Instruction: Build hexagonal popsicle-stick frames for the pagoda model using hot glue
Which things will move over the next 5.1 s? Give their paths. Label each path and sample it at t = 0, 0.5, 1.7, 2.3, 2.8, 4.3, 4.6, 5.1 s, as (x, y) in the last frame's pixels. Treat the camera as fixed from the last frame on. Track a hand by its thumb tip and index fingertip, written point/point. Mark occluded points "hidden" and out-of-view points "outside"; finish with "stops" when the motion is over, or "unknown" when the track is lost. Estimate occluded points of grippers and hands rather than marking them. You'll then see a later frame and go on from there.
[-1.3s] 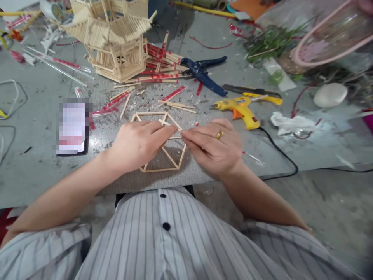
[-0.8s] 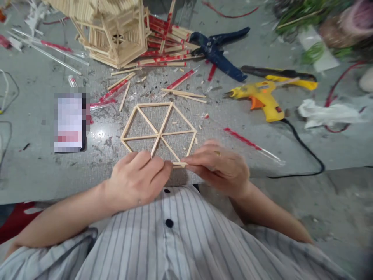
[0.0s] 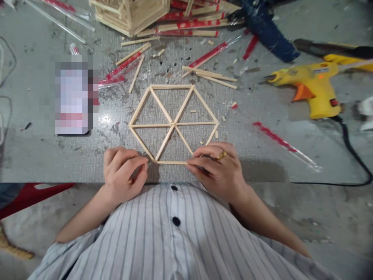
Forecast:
hexagonal stick frame: (174, 124) (174, 124) (174, 124) (174, 124) (174, 124) (169, 123) (168, 121) (171, 115)
short wooden stick: (172, 163) (172, 162) (159, 160) (140, 105) (142, 94) hidden hidden hidden
red and clear plastic wrapper: (122, 67) (122, 67) (122, 67) (122, 67) (122, 67) (157, 91) (156, 87) (152, 83)
left hand: (141, 162)/(146, 163) (157, 165)/(158, 166) (162, 164)/(163, 166) (131, 118)/(135, 113) (140, 97)/(145, 94) (151, 94)/(154, 90) (151, 90)/(147, 92) (149, 87)/(143, 85)
right hand: (188, 161)/(190, 166) (186, 160)/(188, 164) (213, 152)/(213, 154) (207, 72)/(215, 68) (219, 70)/(213, 72) (186, 119)/(187, 122) (186, 113)/(190, 117) (192, 102)/(191, 108)

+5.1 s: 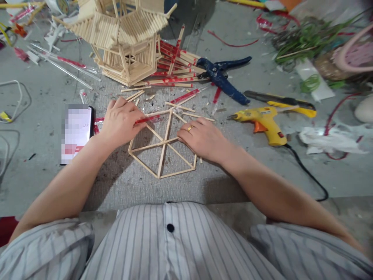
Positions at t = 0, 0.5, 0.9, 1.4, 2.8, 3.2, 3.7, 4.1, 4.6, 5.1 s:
hexagonal stick frame: (164, 142) (167, 146) (183, 122) (166, 138) stops
short wooden stick: hidden hidden hidden hidden (178, 166) (178, 166) (179, 166) (179, 166) (176, 163) (200, 98)
red and clear plastic wrapper: (148, 119) (146, 116) (121, 103) hidden (117, 110) stops
left hand: (145, 122)/(141, 120) (139, 116)/(135, 123) (120, 105)/(114, 109) (138, 115)/(137, 116) (162, 165)/(164, 170) (163, 166)/(164, 171) (162, 167)/(166, 169) (162, 168)/(164, 171) (167, 165)/(166, 167) (156, 147)/(152, 150)
right hand: (181, 134)/(180, 137) (183, 140)/(184, 143) (200, 123)/(200, 127) (181, 135)/(182, 138) (193, 170)/(187, 148) (196, 161)/(195, 153) (191, 159)/(190, 161) (191, 159)/(190, 161) (194, 173)/(188, 165) (216, 101)/(210, 102)

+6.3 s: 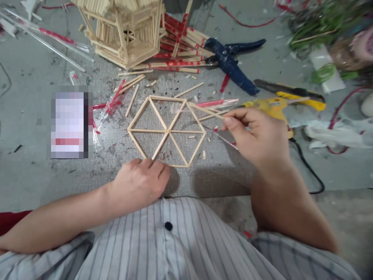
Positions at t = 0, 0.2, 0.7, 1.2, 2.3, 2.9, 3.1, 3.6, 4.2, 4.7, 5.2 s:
yellow hot glue gun: (269, 107) (269, 107) (269, 107) (269, 107) (269, 107) (269, 107) (269, 107) (269, 107) (269, 107) (269, 108) (302, 96)
short wooden stick: (209, 111) (197, 105) (179, 129) (183, 128) (188, 121) (171, 165) (170, 165) (173, 164) (176, 164) (158, 137) (164, 141)
red and clear plastic wrapper: (210, 104) (191, 102) (181, 122) (176, 125) (143, 59) stops
left hand: (159, 172)/(162, 171) (152, 138)/(153, 118) (147, 135)/(161, 127) (152, 119)/(157, 120) (75, 77)/(53, 35) (159, 173)/(165, 164) (160, 169)/(164, 162) (162, 166)/(164, 164) (165, 166)/(165, 166) (145, 140)/(147, 143) (153, 154)/(166, 152)
right hand: (224, 118)/(221, 123) (214, 110)/(211, 114) (197, 124)/(192, 131) (191, 131)/(184, 125) (200, 122)/(199, 126) (177, 164)/(181, 167) (175, 165)/(179, 169) (186, 168)/(187, 158) (279, 128)/(278, 125) (267, 118)/(277, 118) (284, 111)/(288, 111)

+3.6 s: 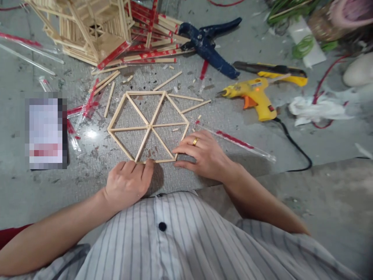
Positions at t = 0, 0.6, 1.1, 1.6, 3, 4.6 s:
yellow hot glue gun: (254, 94) (254, 94) (247, 93) (276, 76) (171, 181) hidden
short wooden stick: (159, 161) (160, 161) (137, 137) (142, 140) (128, 121) (124, 124)
left hand: (148, 165)/(150, 163) (150, 164)/(150, 165) (124, 141)/(126, 144) (133, 155)/(146, 151) (125, 131)/(128, 133) (126, 134)/(126, 138)
right hand: (171, 164)/(173, 153) (260, 111)/(259, 108) (249, 103)/(258, 101) (264, 93)/(267, 93) (172, 169)/(177, 163) unknown

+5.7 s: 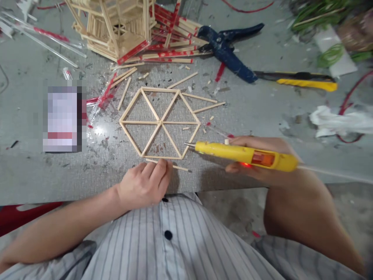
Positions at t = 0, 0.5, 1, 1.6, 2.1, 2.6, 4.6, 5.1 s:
yellow hot glue gun: (248, 156) (252, 160) (254, 159) (242, 126) (233, 128) (232, 128) (240, 156) (236, 159)
short wooden stick: (169, 166) (170, 162) (164, 157) (171, 148) (173, 153) (170, 154) stops
left hand: (166, 171)/(169, 165) (170, 168)/(169, 164) (166, 164)/(169, 157) (159, 146)/(160, 153) (165, 150)/(164, 153) (161, 149)/(159, 153) (161, 149)/(161, 153) (161, 148)/(162, 153)
right hand: (221, 164)/(227, 160) (225, 166)/(226, 162) (225, 163)/(224, 159) (229, 130)/(217, 132) (220, 131)/(214, 134) (219, 133)/(213, 136) (218, 165)/(222, 166) unknown

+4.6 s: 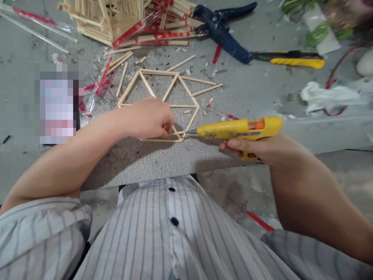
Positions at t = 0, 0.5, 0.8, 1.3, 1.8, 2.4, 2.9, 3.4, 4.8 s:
yellow hot glue gun: (242, 131) (237, 135) (235, 137) (231, 140) (233, 139) (231, 107) (223, 108) (222, 109) (221, 111)

